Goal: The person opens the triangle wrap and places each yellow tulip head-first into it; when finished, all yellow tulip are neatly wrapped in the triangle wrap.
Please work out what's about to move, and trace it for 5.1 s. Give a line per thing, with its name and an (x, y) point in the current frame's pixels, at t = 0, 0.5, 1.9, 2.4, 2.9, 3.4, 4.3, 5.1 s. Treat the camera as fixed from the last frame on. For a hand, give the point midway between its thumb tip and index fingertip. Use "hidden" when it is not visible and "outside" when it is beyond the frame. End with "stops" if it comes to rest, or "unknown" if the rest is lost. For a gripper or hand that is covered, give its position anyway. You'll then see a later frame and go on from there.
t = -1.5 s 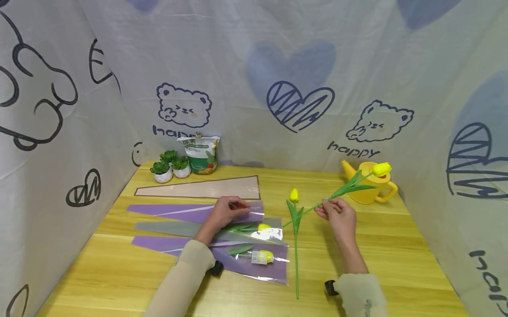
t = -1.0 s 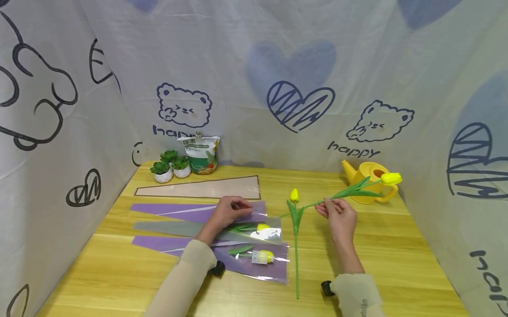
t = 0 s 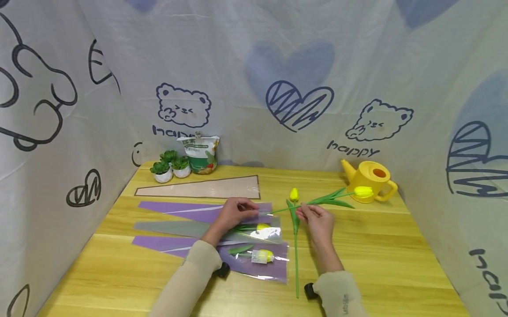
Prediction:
yellow tulip with green stem: (311, 203) (304, 205) (289, 206) (288, 207) (286, 215) stops
right hand: (298, 203) (290, 205) (277, 207) (276, 209) (275, 212) (277, 211) (321, 196) (313, 210)

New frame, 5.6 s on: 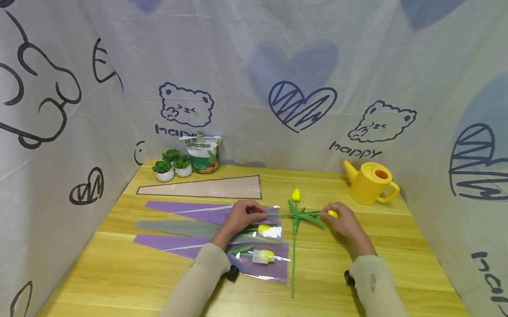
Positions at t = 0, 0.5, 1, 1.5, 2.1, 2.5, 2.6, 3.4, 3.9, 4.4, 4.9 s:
yellow tulip with green stem: (288, 215) (286, 214) (281, 214) (276, 213) (268, 212) (262, 212) (260, 212) (252, 213) stops
right hand: (317, 211) (316, 211) (311, 211) (305, 209) (298, 209) (292, 209) (291, 209) (284, 209) (282, 208) (296, 204) (293, 212)

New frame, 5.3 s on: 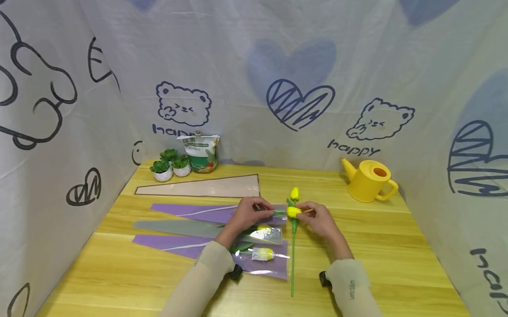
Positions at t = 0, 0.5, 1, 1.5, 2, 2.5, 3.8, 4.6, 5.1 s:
yellow tulip with green stem: (248, 212) (243, 212) (237, 213) (236, 213) (231, 214) (229, 214) (221, 213) stops
left hand: (271, 209) (272, 209) (273, 210) (273, 210) (273, 210) (274, 210) (268, 207) (255, 203) (244, 207)
right hand: (293, 209) (288, 210) (282, 209) (281, 211) (278, 213) (276, 213) (282, 202) (277, 207) (276, 209)

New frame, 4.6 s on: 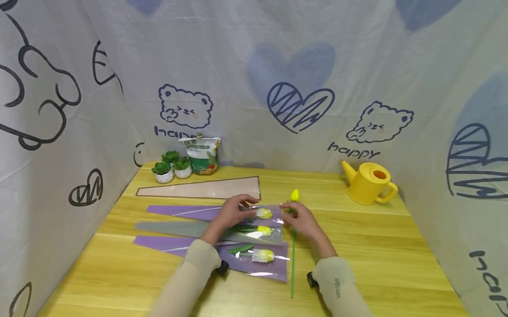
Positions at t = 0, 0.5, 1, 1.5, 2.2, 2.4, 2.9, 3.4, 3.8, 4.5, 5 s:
left hand: (255, 204) (244, 208) (244, 208) (244, 209) (244, 210) (244, 210) (244, 210) (244, 210) (244, 210) (243, 198) (242, 182)
right hand: (278, 209) (276, 211) (276, 211) (277, 212) (285, 208) (292, 206) (300, 209) (300, 213) (299, 213) (297, 219) (293, 233)

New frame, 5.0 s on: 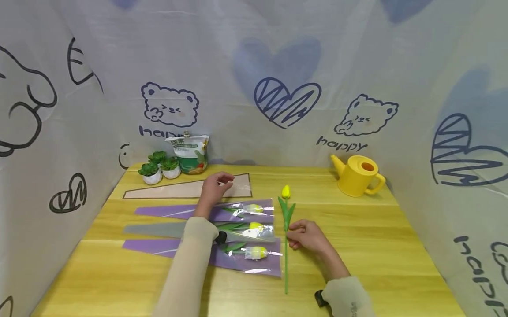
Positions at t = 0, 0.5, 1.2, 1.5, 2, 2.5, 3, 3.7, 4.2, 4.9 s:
yellow tulip with green stem: (286, 231) (286, 231) (286, 231) (285, 232) (286, 232) (286, 232) (290, 229) (303, 214) (311, 200) (324, 189)
pale pink triangular flower sleeve: (194, 189) (194, 189) (195, 193) (196, 192) (198, 195) (198, 196) (199, 196) (198, 195) (201, 191) (206, 191)
left hand: (233, 180) (229, 185) (231, 188) (232, 190) (236, 190) (235, 188) (234, 185) (236, 183) stops
right hand: (285, 229) (282, 232) (283, 234) (283, 234) (284, 234) (284, 233) (287, 230) (299, 213) (304, 201) (314, 190)

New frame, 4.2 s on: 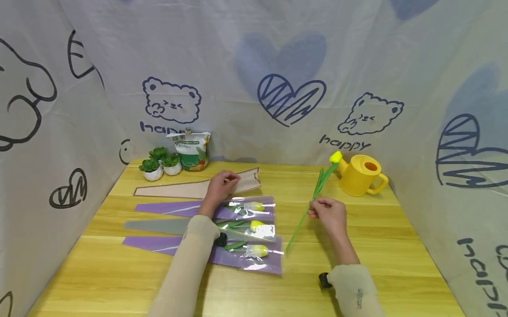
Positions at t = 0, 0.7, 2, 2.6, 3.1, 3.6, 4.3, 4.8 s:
yellow tulip with green stem: (314, 199) (327, 189) (322, 183) (312, 185) (304, 186) (295, 186) (285, 187) (285, 191)
pale pink triangular flower sleeve: (202, 188) (207, 189) (213, 191) (216, 192) (218, 192) stops
left hand: (238, 178) (241, 181) (246, 185) (248, 186) (252, 186) (254, 186) stops
right hand: (307, 200) (317, 189) (308, 182) (298, 185) (291, 187) (284, 187) (276, 187) (276, 190)

